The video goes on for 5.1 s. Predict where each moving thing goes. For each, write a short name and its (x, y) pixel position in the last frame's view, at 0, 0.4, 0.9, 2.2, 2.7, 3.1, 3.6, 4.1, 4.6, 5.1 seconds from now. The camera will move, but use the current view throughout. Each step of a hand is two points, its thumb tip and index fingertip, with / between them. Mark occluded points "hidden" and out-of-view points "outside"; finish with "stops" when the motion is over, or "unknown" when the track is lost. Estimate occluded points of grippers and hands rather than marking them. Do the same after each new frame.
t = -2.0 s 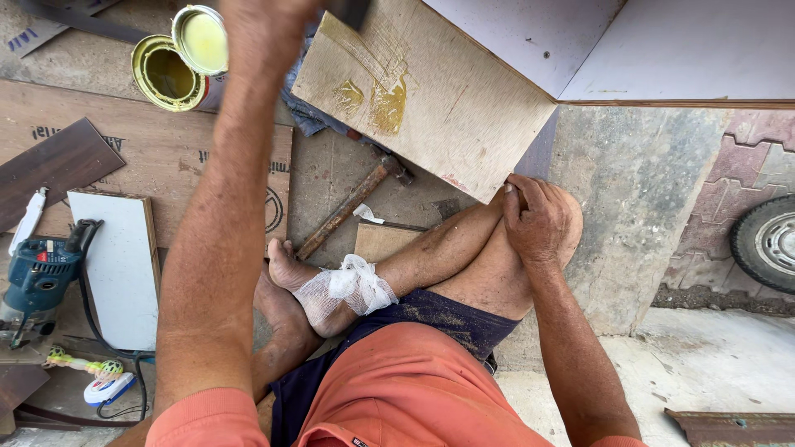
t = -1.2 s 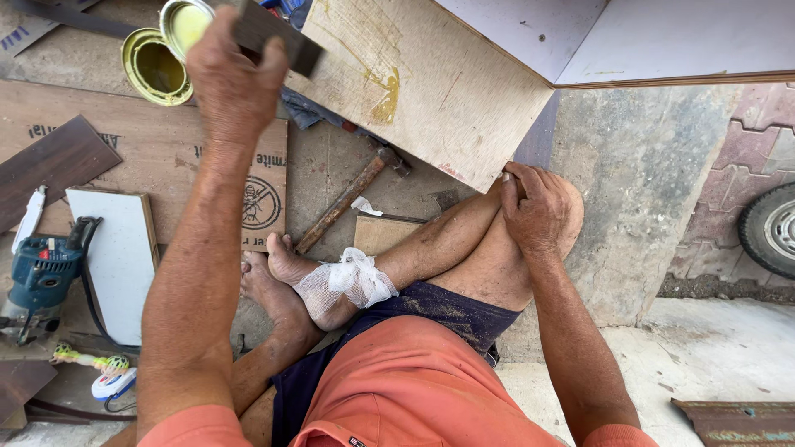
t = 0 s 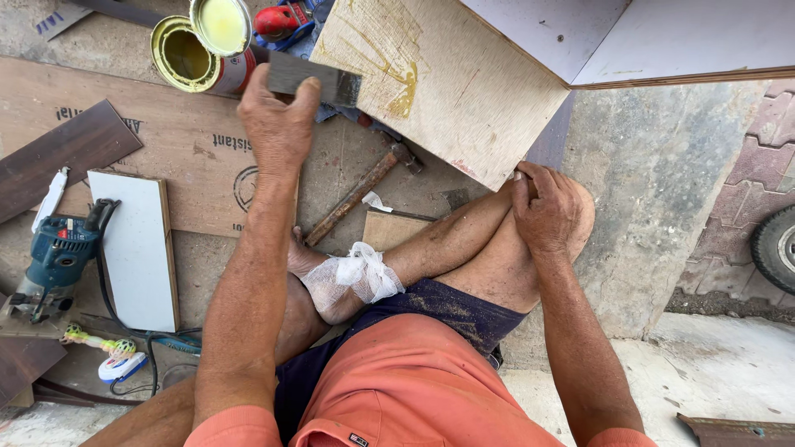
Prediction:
small white and brown laminate glue spreader: (312, 79) (319, 5) outside (333, 17) (358, 81) (352, 127) (298, 83) (278, 75) (311, 66) (453, 155)
left hand: (298, 77)/(289, 75) outside outside (342, 34)/(322, 18) (342, 96)/(340, 80) (344, 160)/(347, 143) (283, 101)/(283, 84) (261, 73)/(245, 73) (314, 70)/(308, 76) (440, 152)/(435, 153)

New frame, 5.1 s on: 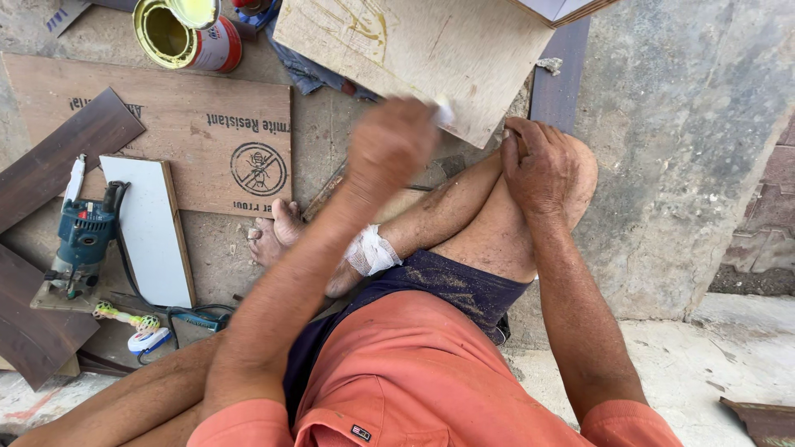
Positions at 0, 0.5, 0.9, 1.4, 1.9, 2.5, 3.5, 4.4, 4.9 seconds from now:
small white and brown laminate glue spreader: (440, 114) (448, 110) (320, 35) (286, 16) (474, 133) (440, 152) (436, 137) (306, 7) (438, 123)
left hand: (425, 112)/(421, 114) (433, 110)/(432, 110) (332, 41)/(322, 37) (302, 15)/(294, 14) (452, 125)/(448, 122) (424, 159)/(428, 142) (417, 134)/(414, 116) (325, 12)/(316, 10) (438, 139)/(446, 117)
right hand: (509, 134)/(511, 123) (508, 133)/(510, 124) (509, 134)/(511, 124) (511, 131)/(512, 123) (512, 131)/(513, 122) (512, 133)/(514, 122) (510, 131)/(512, 121) (533, 134)/(530, 121) (535, 136)/(532, 123)

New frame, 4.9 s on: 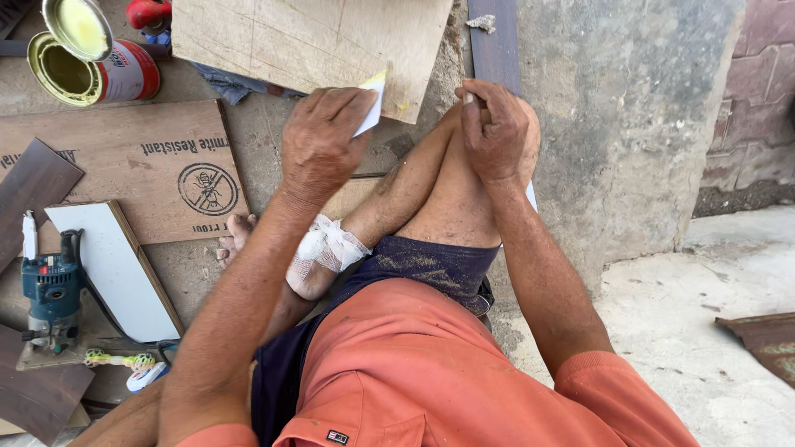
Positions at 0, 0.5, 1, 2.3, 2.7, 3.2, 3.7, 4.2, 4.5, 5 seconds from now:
small white and brown laminate glue spreader: (369, 106) (365, 126) (441, 121) (390, 134) outside (317, 20) (241, 25) outside outside outside
left hand: (373, 122)/(375, 97) (357, 144)/(360, 120) (428, 115)/(422, 106) (371, 143)/(385, 127) outside (302, 38)/(302, 47) (256, 23)/(242, 32) (294, 4)/outside outside outside
right hand: (473, 98)/(467, 86) (472, 95)/(466, 82) (517, 92)/(513, 80) (517, 97)/(514, 86) (510, 97)/(504, 85) stops

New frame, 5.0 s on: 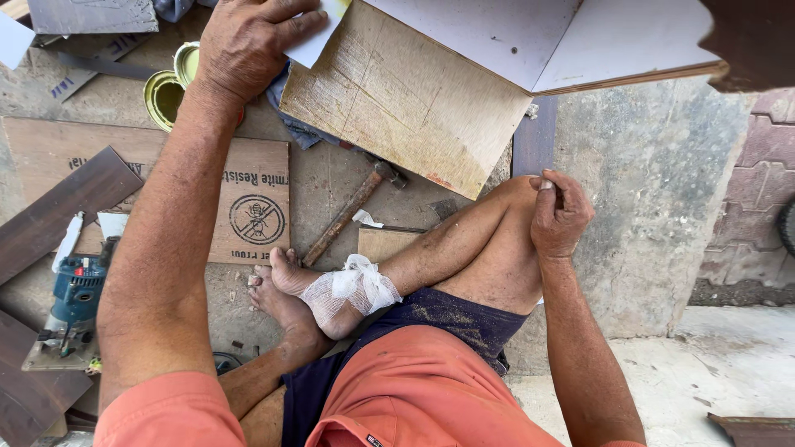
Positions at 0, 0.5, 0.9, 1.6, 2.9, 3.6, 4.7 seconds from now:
small white and brown laminate glue spreader: (319, 29) (311, 48) (323, 17) (349, 66) (161, 84) (137, 84) (364, 37)
left hand: (293, 32)/(313, 24) (285, 54)/(306, 44) (296, 14)/(320, 9) (339, 76)/(342, 57) (189, 92)/(178, 86) (105, 70)/(103, 68) (344, 48)/(357, 40)
right hand: (551, 182)/(547, 172) (554, 181)/(548, 171) (554, 179)/(547, 168) (553, 170)/(548, 161) (551, 165)/(546, 157) (550, 168)/(544, 160) (533, 178)/(530, 169)

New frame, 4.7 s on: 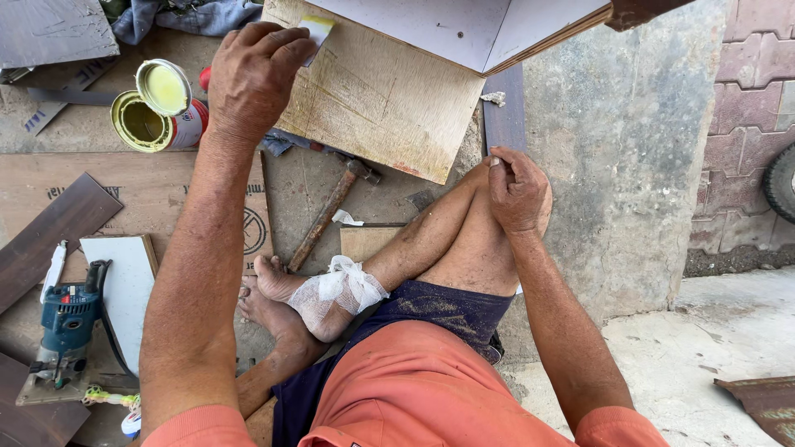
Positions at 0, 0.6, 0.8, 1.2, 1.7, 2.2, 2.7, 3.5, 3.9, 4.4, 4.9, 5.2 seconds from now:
small white and brown laminate glue spreader: (312, 40) (308, 52) (329, 49) (355, 66) (400, 111) (354, 75) (412, 95) (350, 46) (462, 89) (314, 46) (322, 55) (422, 99)
left hand: (294, 52)/(306, 43) (291, 61)/(305, 55) (316, 71)/(327, 59) (347, 88)/(357, 75) (395, 130)/(398, 116) (351, 92)/(354, 76) (422, 118)/(421, 101) (375, 55)/(366, 44) (478, 97)/(470, 88) (319, 55)/(315, 48) (323, 66)/(325, 57) (409, 114)/(419, 111)

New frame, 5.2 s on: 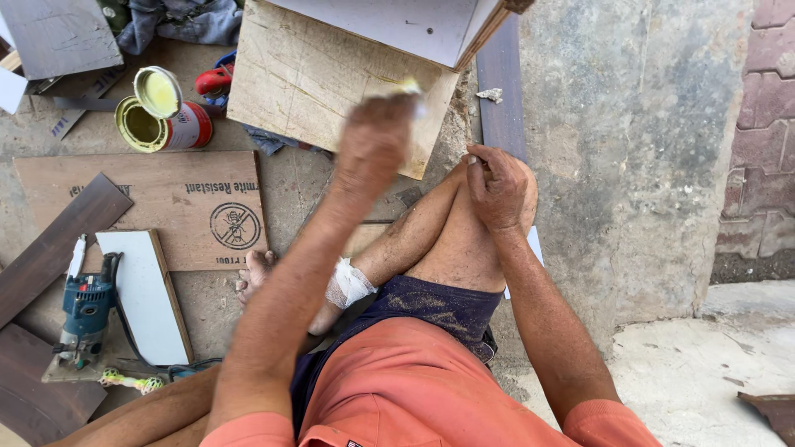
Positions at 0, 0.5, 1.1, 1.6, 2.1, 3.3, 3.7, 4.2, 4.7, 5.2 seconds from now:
small white and brown laminate glue spreader: (407, 97) (341, 71) (274, 36) (425, 93) (424, 107) (455, 106) (482, 114) (386, 86) (431, 148) (290, 59)
left hand: (395, 112)/(405, 108) (327, 85)/(341, 73) (277, 35)/(277, 42) (416, 97)/(419, 91) (405, 119)/(426, 104) (461, 118)/(456, 103) (481, 127)/(482, 109) (389, 88)/(385, 89) (420, 153)/(424, 144) (291, 71)/(287, 77)
right hand: (476, 159)/(472, 149) (475, 161)/(471, 150) (476, 160)/(472, 149) (471, 159)/(470, 150) (468, 160)/(468, 150) (475, 163)/(472, 156) (523, 177)/(521, 169) (510, 162)/(505, 153) (504, 158)/(498, 149) (503, 157)/(499, 147)

